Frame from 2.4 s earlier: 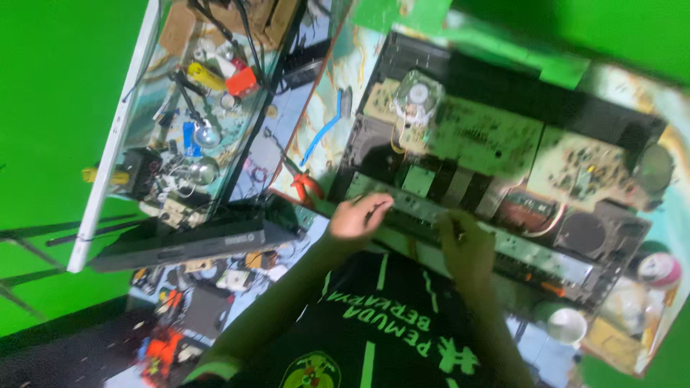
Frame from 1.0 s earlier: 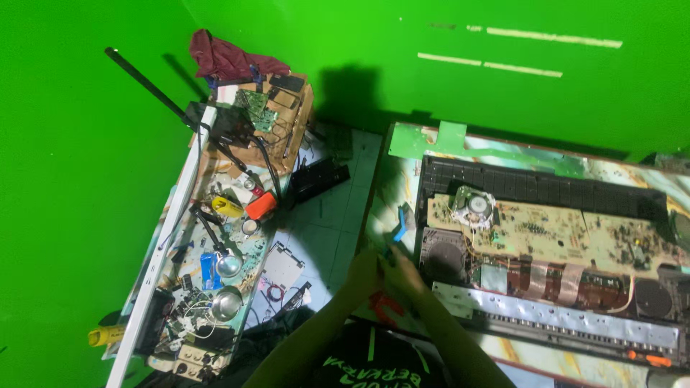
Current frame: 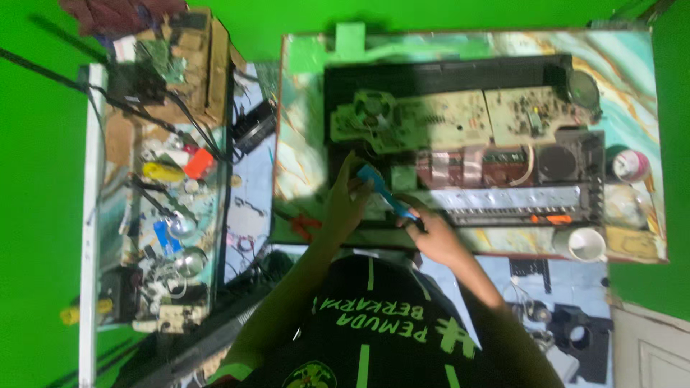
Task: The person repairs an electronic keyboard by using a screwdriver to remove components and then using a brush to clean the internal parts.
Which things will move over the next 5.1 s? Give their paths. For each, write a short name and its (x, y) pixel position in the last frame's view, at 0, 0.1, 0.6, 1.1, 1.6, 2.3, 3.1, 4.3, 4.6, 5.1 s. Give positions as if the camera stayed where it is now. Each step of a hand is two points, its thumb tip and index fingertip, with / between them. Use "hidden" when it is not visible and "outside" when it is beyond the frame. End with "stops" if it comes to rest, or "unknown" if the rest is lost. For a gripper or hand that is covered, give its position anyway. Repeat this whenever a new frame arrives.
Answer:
blue cleaning brush: (390, 198) (404, 205) (433, 216) (452, 201) (438, 175) (429, 168) (450, 156) (438, 161) (438, 157) (423, 157)
left hand: (370, 185)/(353, 157) (382, 188)/(374, 163) (410, 201)/(405, 183) (407, 190)/(402, 175) (409, 171)/(403, 158) (404, 170)/(400, 169) (383, 169)/(382, 169) (378, 180)/(379, 163) (385, 171)/(381, 169) (377, 177)/(367, 162)
right hand: (405, 224)/(399, 217) (417, 228)/(421, 213) (435, 228)/(431, 207) (453, 218)/(447, 199) (442, 199)/(436, 177) (440, 185)/(437, 171) (444, 169)/(437, 159) (443, 172)/(426, 158) (452, 173)/(435, 163) (447, 175)/(432, 163)

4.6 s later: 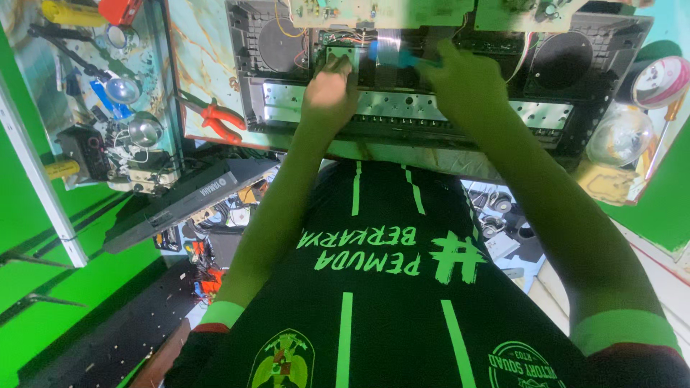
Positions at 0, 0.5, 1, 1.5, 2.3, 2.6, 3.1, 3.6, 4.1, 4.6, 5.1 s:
blue cleaning brush: (423, 63) (407, 62) (405, 51) (401, 50) (398, 62) (399, 59) (396, 71) (411, 75) (398, 73) (393, 54) (389, 59)
left hand: (353, 74)/(349, 70) (343, 82)/(330, 60) (333, 84)/(326, 54) (333, 82)/(324, 60) (347, 88)/(335, 67) (344, 89)/(331, 64) (340, 81)/(334, 66) (340, 90)/(333, 68) (339, 87)/(333, 65) (330, 82)/(310, 45) (345, 93)/(321, 74)
right hand: (440, 81)/(421, 65) (433, 84)/(417, 66) (430, 69)/(405, 44) (426, 67)/(400, 41) (412, 63)/(408, 56) (433, 74)/(430, 63) (427, 78)/(405, 65) (424, 86)/(405, 67) (418, 88)/(398, 70) (408, 69)/(394, 52) (409, 74)/(385, 47)

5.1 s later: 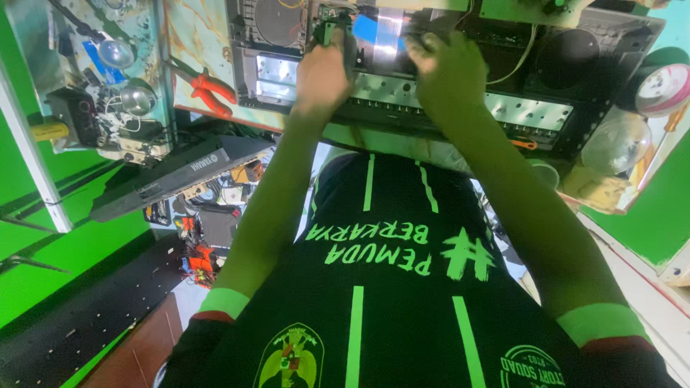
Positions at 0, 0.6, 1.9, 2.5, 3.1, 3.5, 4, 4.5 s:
blue cleaning brush: (410, 46) (411, 55) (414, 43) (405, 32) (409, 46) (416, 60) (431, 65) (429, 79)
left hand: (359, 79)/(335, 57) (361, 78)/(336, 69) (343, 87)/(329, 68) (341, 80)/(329, 26) (343, 79)/(328, 36) (344, 72)/(326, 30) (368, 54)/(358, 24) (406, 72)/(405, 61)
right hand: (429, 64)/(407, 34) (437, 76)/(415, 50) (440, 50)/(410, 32) (416, 44)/(408, 22) (431, 69)/(410, 41) (438, 82)/(423, 55) (440, 105)/(449, 73) (427, 107)/(439, 79)

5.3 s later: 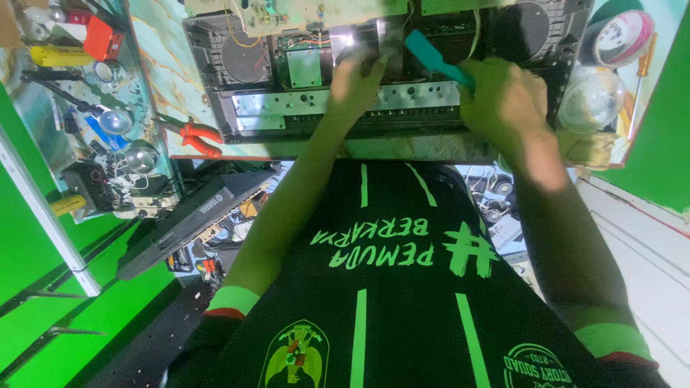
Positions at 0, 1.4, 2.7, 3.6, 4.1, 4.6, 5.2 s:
blue cleaning brush: (452, 72) (465, 57) (454, 61) (447, 63) (456, 56) (432, 52) (443, 54)
left hand: (386, 53)/(377, 46) (381, 96)/(367, 56) (386, 106)/(372, 63) (392, 100)/(377, 57) (387, 98)/(374, 57) (388, 94)/(368, 44) (386, 87)/(364, 46)
right hand: (467, 88)/(465, 71) (477, 74)/(455, 44) (468, 84)/(455, 52) (464, 79)/(447, 51) (473, 81)/(460, 47) (452, 64)/(435, 39) (448, 84)/(434, 44)

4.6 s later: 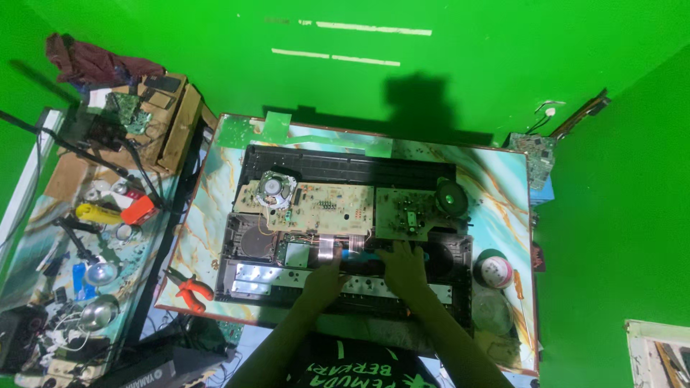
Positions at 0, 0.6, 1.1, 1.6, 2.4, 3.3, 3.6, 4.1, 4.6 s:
blue cleaning brush: (379, 257) (387, 259) (384, 257) (396, 263) (390, 252) (398, 258) (398, 257) (400, 262) (404, 260)
left hand: (350, 279)/(341, 245) (349, 274)/(338, 246) (350, 277)/(334, 251) (355, 277)/(334, 234) (354, 272)/(336, 233) (351, 270)/(336, 234) (350, 269)/(338, 230) (352, 273)/(336, 230) (353, 274)/(344, 230)
right hand: (392, 266)/(381, 249) (390, 279)/(382, 253) (391, 269)/(376, 253) (404, 274)/(390, 260) (399, 265)/(386, 246) (405, 272)/(396, 255) (407, 268)/(399, 250) (402, 263)/(398, 257) (416, 270)/(402, 257)

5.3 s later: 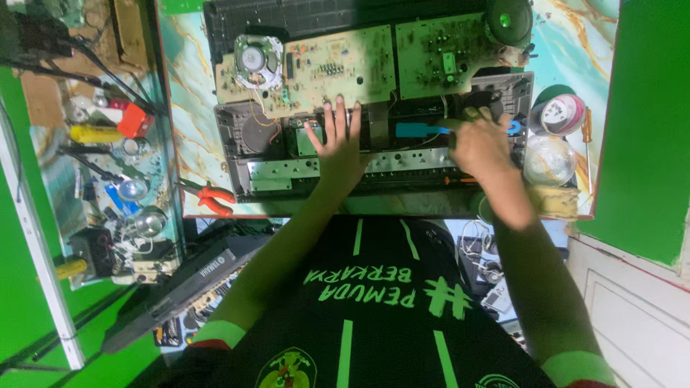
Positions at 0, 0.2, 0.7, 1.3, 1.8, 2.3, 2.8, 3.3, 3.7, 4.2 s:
blue cleaning brush: (450, 129) (441, 122) (427, 126) (406, 127) (412, 123) (423, 124) (415, 123) (429, 122) (431, 114) (416, 120)
left hand: (377, 157)/(354, 105) (375, 155)/(358, 116) (364, 132)/(364, 137) (362, 127)/(358, 113) (360, 127)/(357, 120) (359, 126)/(359, 122) (363, 126)/(363, 124) (358, 125)/(353, 122) (347, 131)/(342, 118) (348, 139)/(350, 123)
right hand: (453, 147)/(455, 138) (444, 128)/(434, 118) (428, 133)/(421, 123) (405, 132)/(396, 122) (412, 133)/(403, 119) (428, 136)/(416, 119) (420, 134)/(408, 117) (432, 130)/(422, 107) (431, 115)/(428, 110) (422, 124)/(413, 118)

